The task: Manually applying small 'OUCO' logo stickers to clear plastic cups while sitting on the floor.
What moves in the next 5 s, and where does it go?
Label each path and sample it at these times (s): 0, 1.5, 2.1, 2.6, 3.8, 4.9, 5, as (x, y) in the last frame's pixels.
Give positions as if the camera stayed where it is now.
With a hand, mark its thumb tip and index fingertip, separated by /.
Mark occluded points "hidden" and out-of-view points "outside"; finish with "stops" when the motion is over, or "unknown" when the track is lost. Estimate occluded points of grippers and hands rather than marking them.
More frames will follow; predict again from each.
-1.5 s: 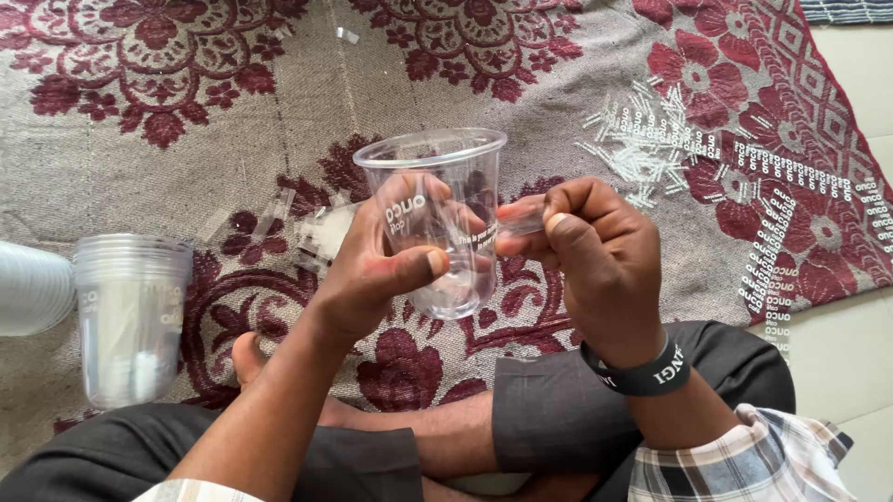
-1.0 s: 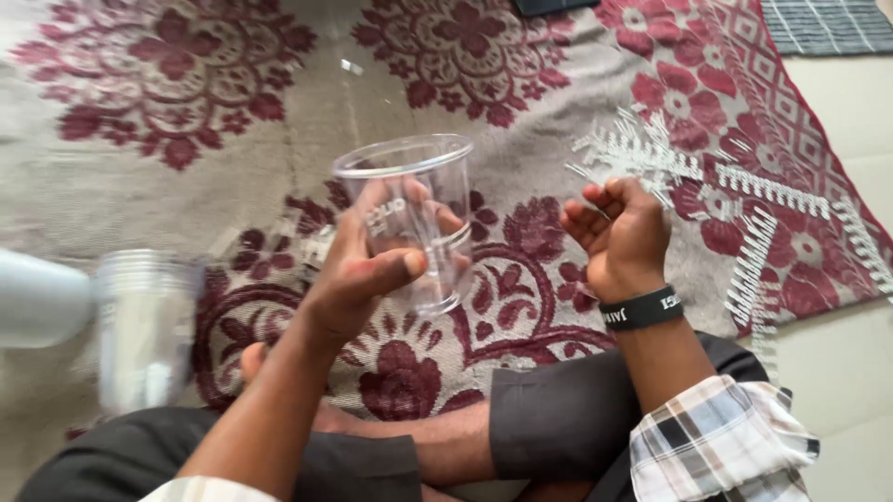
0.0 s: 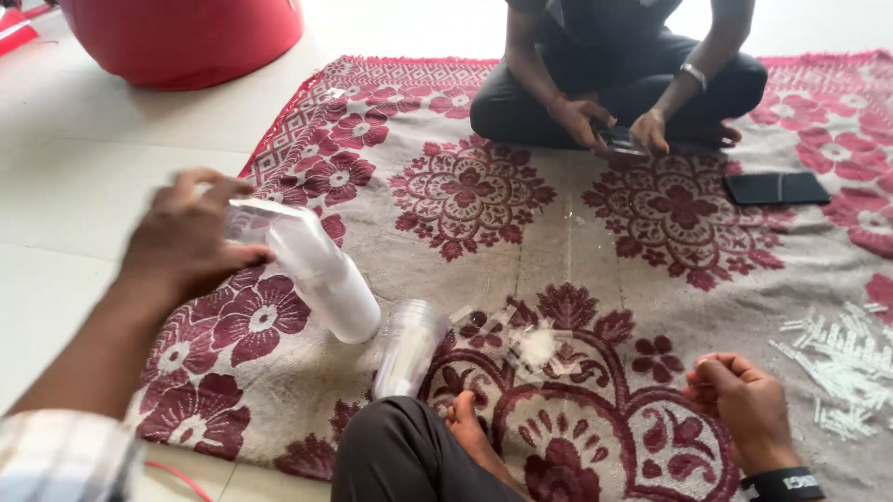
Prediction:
short stack of clear plastic cups: (409, 349) (436, 329) (484, 314) (475, 334) (436, 314) (447, 302) (447, 302)
left hand: (272, 265)/(248, 197) (416, 323)/(378, 263) (447, 324)/(451, 310) (448, 308)/(447, 309) (427, 276)/(433, 270) (555, 291)/(538, 277) (552, 294)/(539, 281)
right hand: (708, 361)/(699, 367) (528, 368)/(529, 365) (467, 330)/(512, 319) (487, 356)/(488, 321) (636, 363)/(670, 348) (626, 360)/(662, 360) (632, 356)/(669, 358)

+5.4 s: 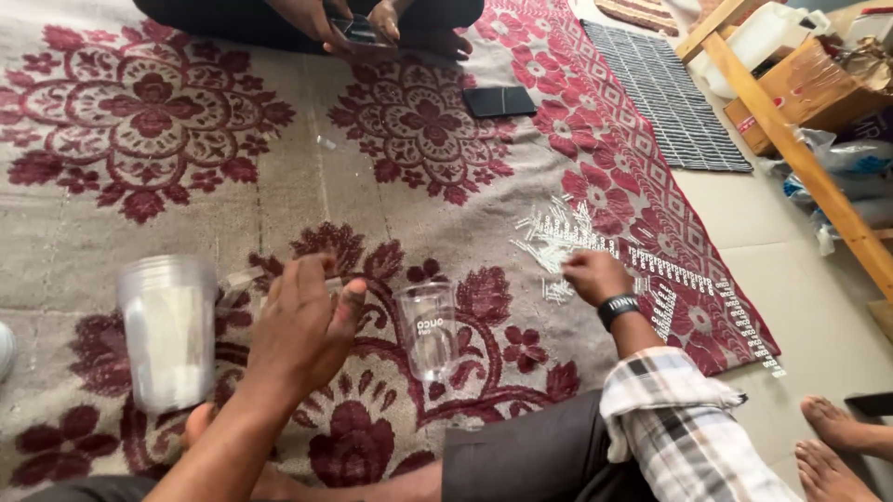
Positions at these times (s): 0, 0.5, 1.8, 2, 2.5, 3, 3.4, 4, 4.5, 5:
small white-lettered sticker: hidden (561, 295) (433, 326) (432, 321) (439, 340) (438, 336) (437, 347) stops
left hand: (359, 280)/(326, 267) (368, 288)/(337, 280) (434, 338)/(446, 331) (430, 336)/(440, 329) (429, 338)/(437, 357) (436, 331)/(431, 332) (431, 334)/(432, 349) stops
right hand: (563, 266)/(567, 273) (561, 289)/(570, 298) (447, 335)/(453, 320) (449, 335)/(450, 320) (455, 355)/(455, 337) (446, 343)/(441, 330) (459, 339)/(444, 336) stops

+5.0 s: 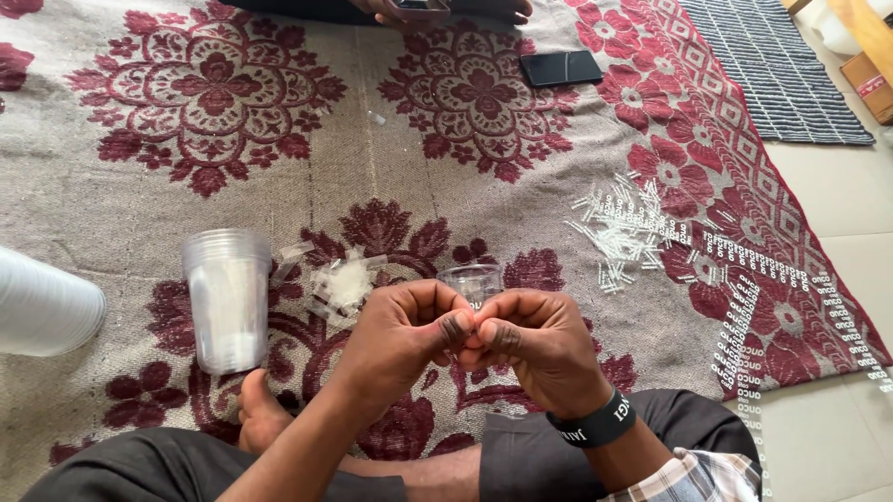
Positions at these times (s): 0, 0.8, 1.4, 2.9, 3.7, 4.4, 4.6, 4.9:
small white-lettered sticker: (473, 319) (471, 316) (471, 319) (470, 310) (470, 307) (466, 302) (462, 299) (471, 301)
left hand: (468, 312)/(468, 323) (467, 309)/(467, 321) (466, 312)/(467, 321) (463, 310)/(460, 313) (462, 312)/(457, 315) (455, 310)/(462, 305) (453, 304)/(464, 299) (452, 301)/(463, 308)
right hand: (494, 322)/(479, 318) (492, 319)/(477, 316) (489, 320)/(476, 317) (482, 310)/(482, 310) (485, 309)/(484, 301) (478, 305)/(473, 291) (471, 309)/(467, 299) (493, 296)/(477, 297)

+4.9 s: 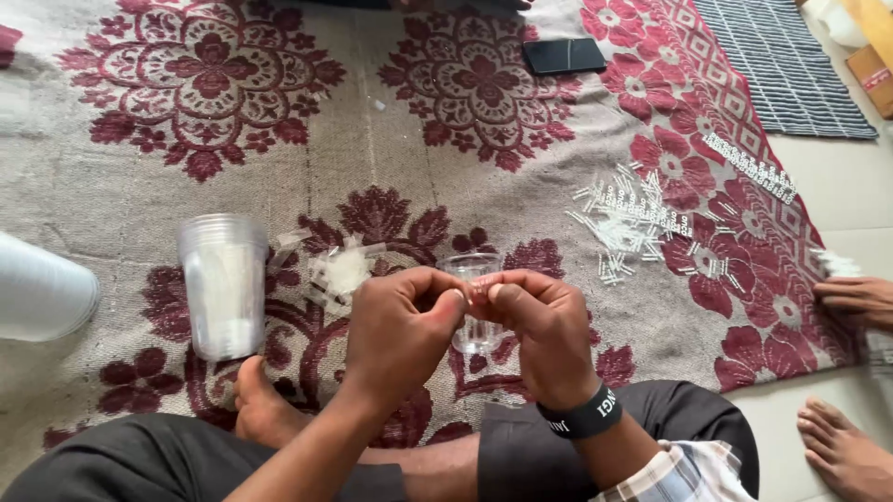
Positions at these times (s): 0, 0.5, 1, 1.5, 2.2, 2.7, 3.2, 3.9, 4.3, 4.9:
small white-lettered sticker: (476, 290) (475, 289) (463, 294) (481, 285) (467, 298) (480, 286) (479, 283) (470, 286) (479, 280) (504, 265)
left hand: (456, 290)/(467, 298) (470, 297)/(471, 289) (442, 298)/(462, 295) (449, 297)/(471, 292) (456, 315)/(472, 304) (440, 297)/(459, 287) (436, 292)/(454, 282) (444, 295)/(460, 286) (436, 291)/(456, 282) (416, 281)/(435, 276)
right hand: (499, 286)/(482, 286) (485, 291)/(474, 275) (479, 294)/(468, 281) (506, 284)/(481, 281) (489, 291)/(472, 284) (503, 277)/(480, 277) (517, 273)/(501, 281) (486, 294)/(472, 277) (508, 281)/(483, 278) (537, 264)/(509, 258)

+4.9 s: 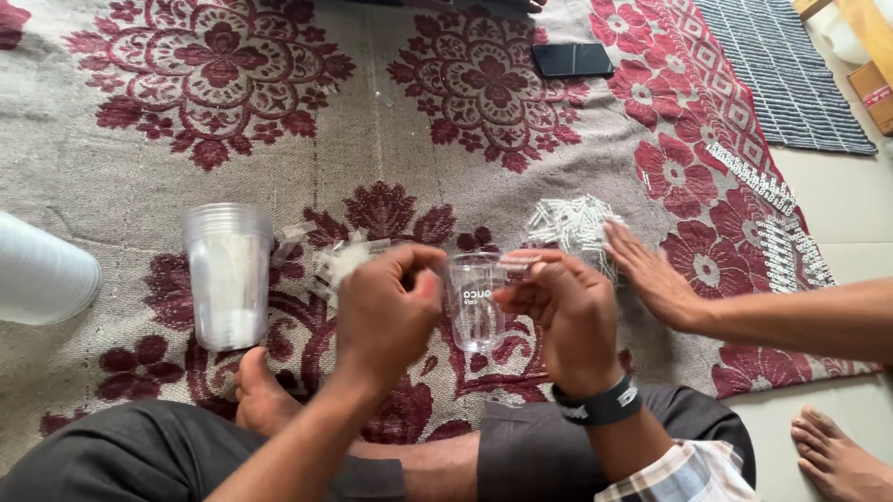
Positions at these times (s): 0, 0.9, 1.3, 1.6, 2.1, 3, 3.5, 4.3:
small white-lettered sticker: (512, 265) (482, 266) (496, 277) (511, 314) (519, 335) (504, 288) (499, 293) (484, 304)
left hand: (425, 277)/(443, 273) (481, 276)/(491, 277) (492, 289)/(490, 307) (507, 328)/(500, 350) (511, 341)/(505, 364) (464, 312)/(442, 284) (448, 313)/(435, 288) (466, 307)/(464, 320)
right hand: (545, 264)/(517, 258) (503, 274)/(463, 274) (523, 297)/(487, 241) (548, 294)/(535, 253) (537, 310)/(529, 306) (522, 278)/(519, 290) (519, 281)/(521, 296) (499, 288)/(507, 305)

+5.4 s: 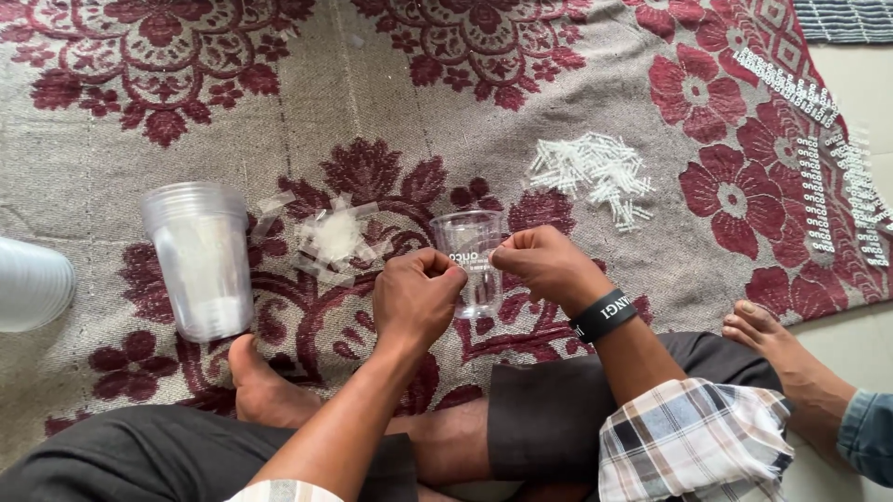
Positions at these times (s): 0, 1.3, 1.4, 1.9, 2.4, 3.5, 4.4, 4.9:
clear plastic cup with logo: (470, 264) (470, 264) (470, 264) (472, 260) (462, 227) (474, 220) stops
small white-lettered sticker: (479, 265) (477, 264) (477, 265) (479, 260) (492, 233) (494, 228) (501, 234) (503, 229)
left hand: (456, 274)/(457, 285) (450, 274)/(452, 287) (452, 274)/(452, 289) (464, 269)/(441, 259) (484, 249)/(421, 208) (488, 241)/(428, 189) (487, 241)/(433, 185) (489, 242)/(440, 184)
right hand: (493, 254)/(499, 270) (490, 257)/(504, 278) (488, 257)/(500, 278) (494, 254)/(520, 238) (514, 218)/(499, 207) (517, 231)/(515, 213) (534, 218)/(524, 212) (534, 222)/(527, 211)

